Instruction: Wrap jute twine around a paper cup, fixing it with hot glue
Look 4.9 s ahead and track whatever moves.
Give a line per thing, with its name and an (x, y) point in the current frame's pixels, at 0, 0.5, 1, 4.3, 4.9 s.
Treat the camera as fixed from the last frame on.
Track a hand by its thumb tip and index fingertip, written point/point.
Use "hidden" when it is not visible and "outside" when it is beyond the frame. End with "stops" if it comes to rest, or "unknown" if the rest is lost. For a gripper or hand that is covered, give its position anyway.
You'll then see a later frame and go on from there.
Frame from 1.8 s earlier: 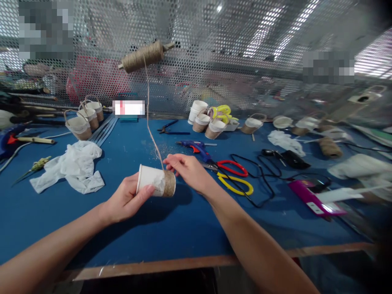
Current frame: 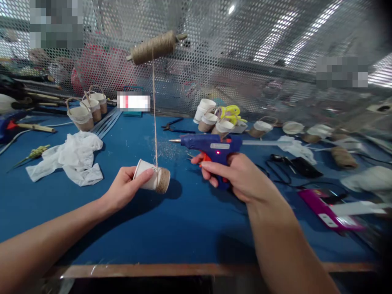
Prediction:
blue hot glue gun: (216, 148) hidden hidden (199, 184) (203, 176)

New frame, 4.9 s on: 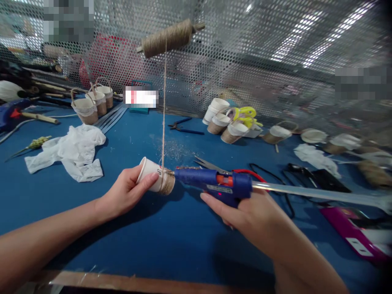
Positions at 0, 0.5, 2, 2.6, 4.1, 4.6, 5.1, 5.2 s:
blue hot glue gun: (216, 184) hidden (216, 191) (221, 185) (214, 152) stops
jute twine strand: (164, 118) (164, 118) (164, 118) (164, 118) (163, 113) (164, 119) (174, 115) (175, 116)
left hand: (156, 175)/(162, 180) (157, 173)/(165, 176) (156, 171)/(165, 175) (156, 174)/(163, 177) (156, 176)/(161, 181) (159, 174)/(161, 184) (156, 166)/(157, 177) (157, 169)/(159, 180)

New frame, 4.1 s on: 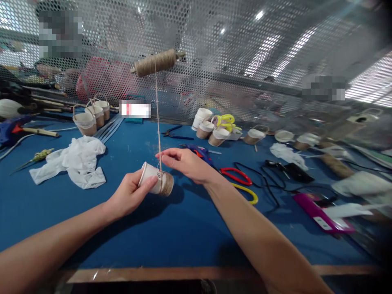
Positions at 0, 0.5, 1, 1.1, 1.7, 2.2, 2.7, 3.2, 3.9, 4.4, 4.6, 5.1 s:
twine-wrapped paper cup: (157, 180) (158, 184) (153, 180) (155, 182) (159, 187) (159, 185) (159, 183) (159, 176) (154, 177) (155, 180) (160, 188) (164, 195)
jute twine strand: (158, 124) (159, 129) (168, 125) (168, 126) (167, 128) (165, 127) (163, 123) (161, 120) (158, 121) (162, 120) (159, 122) (155, 131)
left hand: (155, 177)/(159, 183) (158, 176)/(160, 185) (155, 169)/(156, 179) (156, 171)/(158, 182) (160, 179)/(160, 191) (158, 180)/(162, 187) (156, 186)/(161, 193) (161, 183)/(162, 177) (161, 179)/(160, 177) (158, 175)/(161, 179) (163, 184)/(166, 187) (165, 191)/(171, 195)
right hand: (161, 157)/(159, 160) (163, 161)/(162, 163) (168, 164)/(171, 171) (169, 165)/(172, 171) (166, 164)/(170, 171) (164, 165)/(168, 173) (163, 165)/(164, 170) (162, 166)/(165, 169) (153, 107)/(154, 116) (166, 149)/(157, 149) (170, 171)/(161, 174) (178, 167)/(174, 159)

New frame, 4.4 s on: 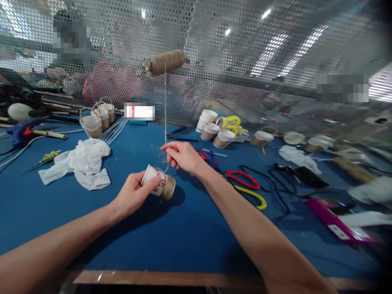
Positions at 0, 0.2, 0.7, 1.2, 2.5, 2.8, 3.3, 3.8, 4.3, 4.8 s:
twine-wrapped paper cup: (159, 183) (163, 191) (168, 198) (163, 183) (162, 187) (160, 183) (160, 183) (161, 183) (162, 183) (159, 180)
blue hot glue gun: (207, 155) (207, 155) (207, 155) (207, 155) (207, 155) (207, 155) (207, 155) (205, 155) (221, 151) (211, 180)
jute twine strand: (165, 123) (162, 125) (159, 133) (152, 134) stops
left hand: (162, 177)/(164, 181) (166, 187)/(169, 190) (168, 194)/(175, 198) (160, 179)/(168, 180) (164, 186)/(167, 188) (162, 182)/(165, 182) (159, 177)/(166, 184) (163, 178)/(167, 185) (159, 172)/(164, 187) (157, 172)/(159, 184)
right hand: (169, 151)/(161, 151) (173, 174)/(165, 176) (181, 170)/(178, 161) (175, 187)/(167, 178) (181, 168)/(182, 179) (203, 151)/(200, 156) (174, 169)/(174, 174) (205, 150)/(206, 149) (205, 157)/(205, 159) (198, 191)/(213, 205)

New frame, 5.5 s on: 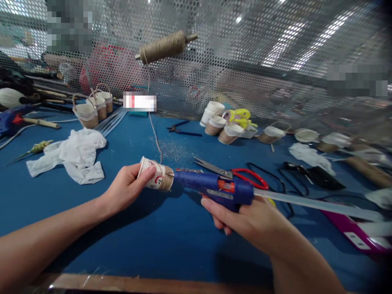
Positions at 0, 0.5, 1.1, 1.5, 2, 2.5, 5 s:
right hand: (201, 200)/(212, 214) (201, 200)/(213, 215) (202, 200)/(221, 217) (201, 204)/(223, 222) (204, 202)/(212, 211) (204, 200)/(210, 208) (208, 207)/(216, 221)

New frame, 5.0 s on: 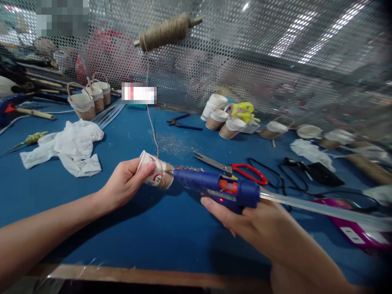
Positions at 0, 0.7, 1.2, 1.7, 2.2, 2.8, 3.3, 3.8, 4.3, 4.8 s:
blue hot glue gun: (220, 188) (225, 188) (228, 182) (231, 182) (234, 184) (227, 188) (222, 193) (228, 187) (223, 189) (220, 192)
left hand: (155, 164)/(165, 170) (154, 167)/(159, 179) (155, 174)/(159, 186) (155, 176)/(156, 188) (155, 174)/(155, 187) (156, 167)/(166, 174) (155, 165)/(165, 173) (156, 170)/(159, 181) (156, 166)/(163, 176) (156, 165)/(166, 173)
right hand: (207, 201)/(215, 215) (212, 199)/(216, 210) (214, 193)/(210, 200) (213, 194)/(224, 210) (213, 198)/(234, 216) (209, 203)/(238, 231) (206, 210)/(229, 236) (210, 199)/(229, 222) (208, 204)/(228, 228) (208, 207)/(209, 213)

